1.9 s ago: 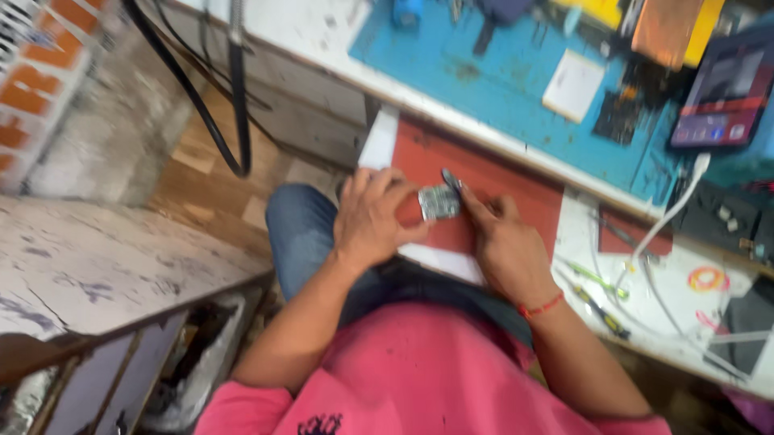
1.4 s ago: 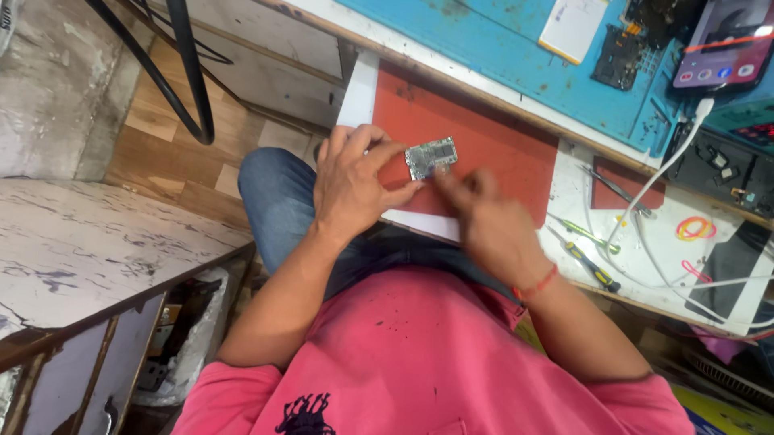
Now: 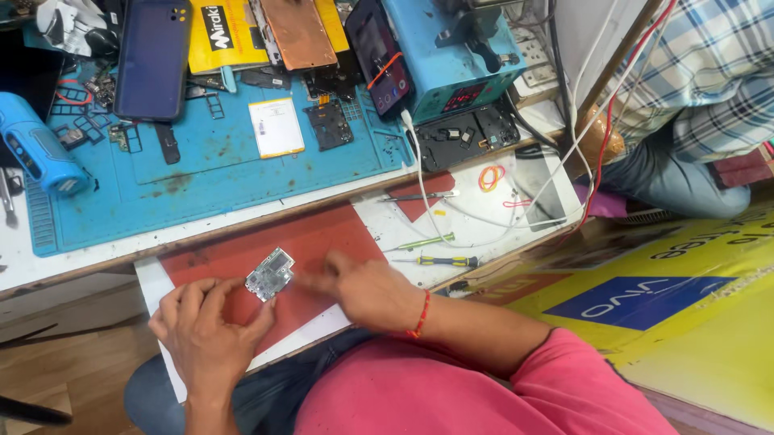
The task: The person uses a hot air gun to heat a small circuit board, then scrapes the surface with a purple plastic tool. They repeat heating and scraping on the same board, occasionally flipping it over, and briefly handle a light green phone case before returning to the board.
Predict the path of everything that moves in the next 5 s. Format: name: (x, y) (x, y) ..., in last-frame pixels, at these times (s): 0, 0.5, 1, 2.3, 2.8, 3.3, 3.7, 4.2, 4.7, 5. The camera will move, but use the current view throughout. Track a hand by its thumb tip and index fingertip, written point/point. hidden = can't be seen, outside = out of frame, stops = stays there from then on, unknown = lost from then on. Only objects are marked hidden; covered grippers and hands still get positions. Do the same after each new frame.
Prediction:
purple toothbrush: (295, 279) (291, 267) (287, 254) (279, 266) (280, 278) (267, 255) (281, 279) (280, 261) stops
right hand: (349, 295)/(301, 276) (335, 288)/(293, 268) (329, 273)/(290, 258) (325, 288)/(283, 275) (323, 288)/(281, 269) (327, 282)/(284, 264) (320, 281)/(281, 265) (316, 282)/(282, 264) (317, 280)/(282, 263) (322, 287)/(280, 268)

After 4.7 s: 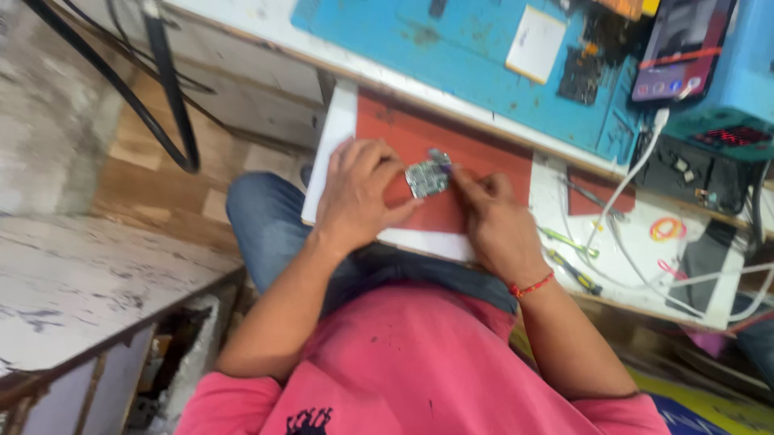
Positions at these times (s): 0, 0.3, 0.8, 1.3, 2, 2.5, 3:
purple toothbrush: (449, 169) (441, 172) (432, 176) (452, 170) (454, 175) (465, 173) hidden
left hand: (415, 202)/(401, 167) (413, 205)/(400, 170) (417, 213)/(400, 179) outside unknown
right hand: (467, 209)/(448, 175) (467, 218)/(446, 177) (470, 204)/(437, 164) (461, 197)/(457, 158) (459, 194)/(459, 173) (467, 187)/(470, 168) (500, 176)/(462, 165)

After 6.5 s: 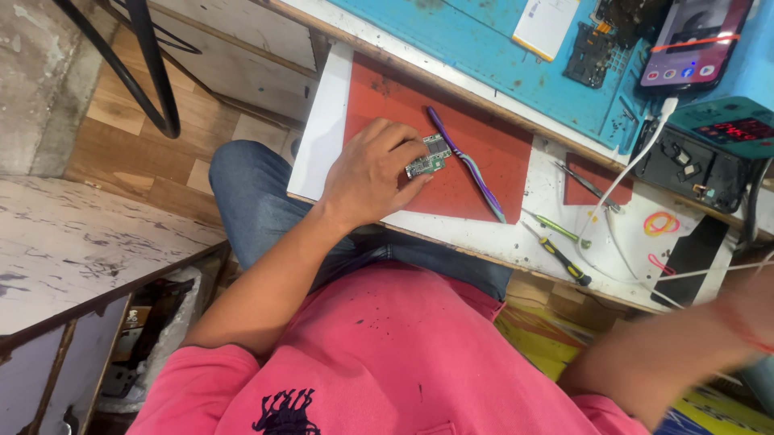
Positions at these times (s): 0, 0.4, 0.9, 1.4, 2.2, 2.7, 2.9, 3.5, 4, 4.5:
purple toothbrush: (467, 163) (455, 155) (420, 166) (436, 158) (419, 167) (423, 165) (420, 169) (450, 136) (434, 160) (430, 165)
left hand: (428, 179)/(424, 156) (413, 174)/(399, 135) (410, 173)/(397, 136) (413, 178)/(399, 142) (411, 178)/(397, 144) (411, 176)/(399, 136) (412, 178)/(401, 138) stops
right hand: (760, 227)/outside (467, 170)/(464, 149) (457, 198)/(435, 157) (463, 195)/(437, 155) (469, 196)/(442, 155) (464, 194)/(435, 153) (470, 196)/(438, 158) (469, 189)/(446, 148) (475, 192)/(449, 149) (460, 194)/(438, 157)

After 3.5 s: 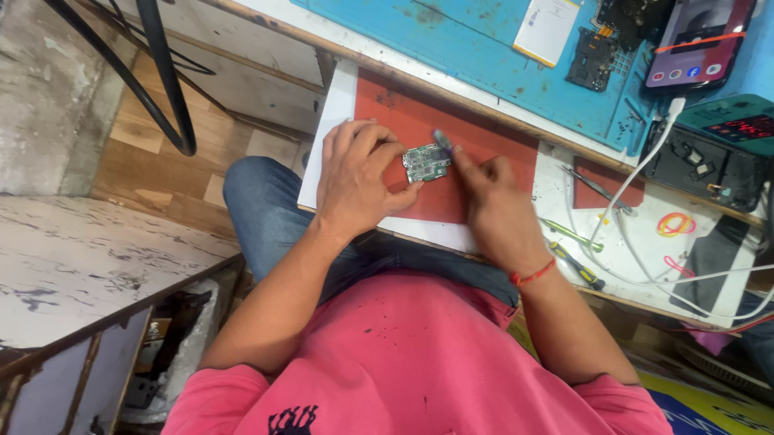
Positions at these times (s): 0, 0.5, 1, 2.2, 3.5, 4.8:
purple toothbrush: (451, 149) (437, 172) (433, 177) hidden (427, 177) (447, 153)

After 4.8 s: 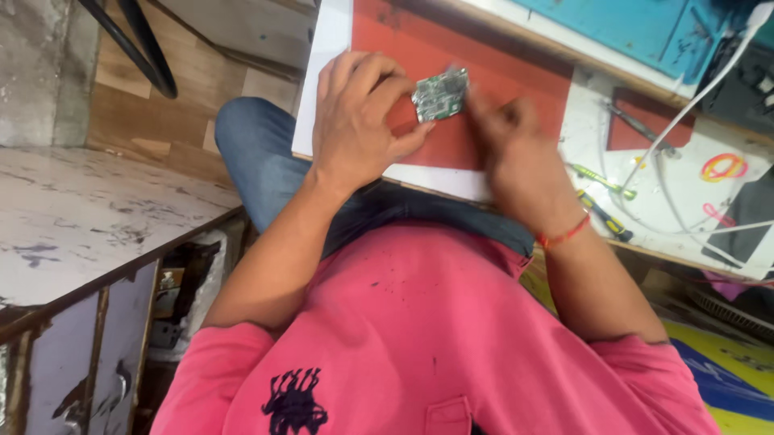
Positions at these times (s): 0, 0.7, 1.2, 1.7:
purple toothbrush: (467, 88) (449, 101) (462, 124) (484, 94)
right hand: (487, 142)/(467, 95) (491, 146)/(462, 92) (500, 163)/(476, 103) (512, 139)/(501, 101)

